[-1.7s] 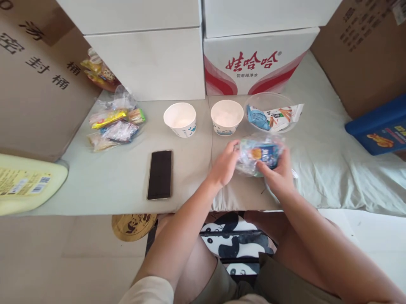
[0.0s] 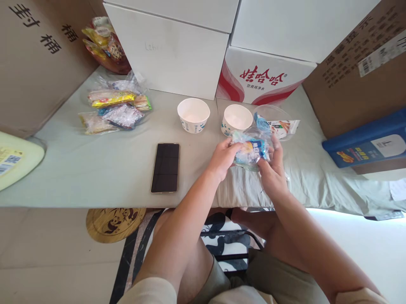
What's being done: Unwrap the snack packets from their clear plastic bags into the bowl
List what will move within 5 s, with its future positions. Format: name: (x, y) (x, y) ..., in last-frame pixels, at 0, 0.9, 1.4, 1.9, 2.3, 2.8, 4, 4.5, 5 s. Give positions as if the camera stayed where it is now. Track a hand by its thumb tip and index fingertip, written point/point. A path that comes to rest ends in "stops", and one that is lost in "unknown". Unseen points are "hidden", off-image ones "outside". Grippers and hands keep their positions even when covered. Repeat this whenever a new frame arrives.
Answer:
clear plastic bag: (254, 150) (253, 159) (229, 152) (219, 149) (222, 151) (231, 155) (243, 170) (250, 168) (245, 170)
green and blue snack packets: (250, 150) (271, 156) (259, 155) (244, 157) (269, 152) (284, 116) stops
left hand: (246, 143)/(245, 142) (250, 152)/(259, 146) (217, 143)/(217, 146) (206, 142)/(204, 146) (206, 142)/(204, 146) (217, 139)/(216, 144) (224, 177)/(220, 170) (219, 168)/(212, 158) (238, 192)/(231, 184)
right hand: (257, 159)/(268, 137) (248, 167)/(246, 159) (266, 157)/(262, 157) (247, 155)/(250, 155) (275, 152)/(283, 150) unknown

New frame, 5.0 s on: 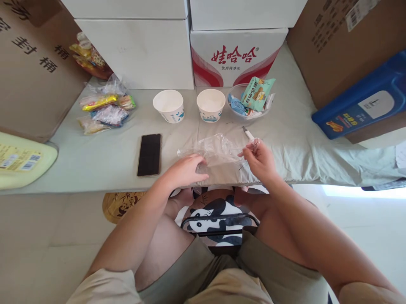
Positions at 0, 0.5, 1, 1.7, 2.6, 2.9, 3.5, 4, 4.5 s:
clear plastic bag: (214, 150) (220, 152) (214, 152) (225, 170) (228, 165) (227, 162) (228, 172) (230, 165) (230, 155)
left hand: (208, 171)/(204, 165) (199, 165)/(195, 159) (199, 149)/(194, 138) (210, 164)/(205, 158) (233, 163)/(236, 159) (225, 152)/(229, 147) (225, 150)/(221, 157) (227, 156)/(222, 145) (227, 148)/(222, 148)
right hand: (243, 149)/(247, 151) (246, 148)/(248, 145) (228, 176)/(218, 164) (234, 166)/(231, 157) (230, 157)/(233, 159) (237, 152)/(238, 152) (238, 154)/(236, 149) (235, 156)/(238, 151) (234, 155)/(237, 157)

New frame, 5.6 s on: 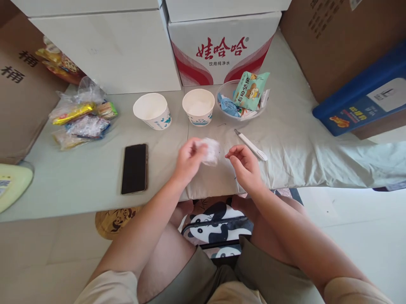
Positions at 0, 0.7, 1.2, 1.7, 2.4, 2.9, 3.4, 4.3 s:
clear plastic bag: (208, 151) (184, 95) (199, 105) stops
yellow snack packets in a clear bag: (74, 112) (74, 112) (75, 115) (76, 118) (20, 90) (235, 143) (212, 155) (217, 159)
left hand: (206, 146)/(201, 147) (189, 101)/(187, 98) (195, 93)/(190, 94) (73, 124)/(55, 123) outside (224, 157)/(226, 145) (201, 147)/(195, 138) (223, 187)/(218, 151)
right hand: (229, 157)/(227, 154) (195, 174)/(193, 174) (200, 169)/(197, 172) (193, 186)/(190, 188) (195, 188)/(191, 189) (243, 151)/(251, 137) (236, 148)/(227, 148) (228, 164)/(221, 167)

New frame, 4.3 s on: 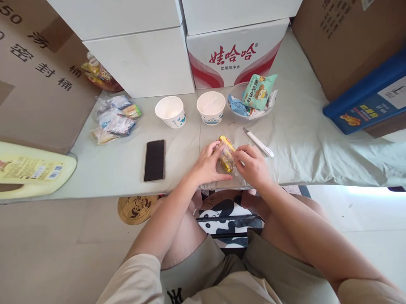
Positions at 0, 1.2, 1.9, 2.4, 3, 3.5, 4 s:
white utility knife: (259, 143) (255, 141) (235, 149) (235, 147) (234, 149) stops
left hand: (231, 178)/(227, 146) (222, 156)/(219, 142) (220, 147)/(220, 147) (227, 155)/(224, 146) stops
right hand: (236, 158)/(230, 160) (261, 148)/(257, 147) (240, 159)/(231, 156) (238, 154)/(233, 156) (238, 156)/(233, 159) (239, 156)/(238, 162) (239, 157)/(237, 162)

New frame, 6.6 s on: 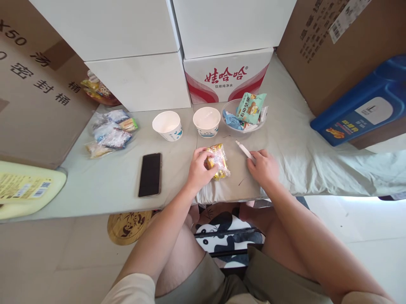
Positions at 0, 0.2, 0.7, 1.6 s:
yellow snack packets in a clear bag: (218, 161) (218, 162) (228, 168) (230, 170)
white utility knife: (246, 151) (247, 153) (253, 158) (253, 158)
left hand: (215, 165)/(214, 159) (216, 166)/(214, 160) (224, 173)/(225, 166) (226, 174)/(228, 161)
right hand: (251, 158)/(248, 157) (246, 159)/(243, 152) (235, 157)/(232, 152) (238, 157)/(233, 156)

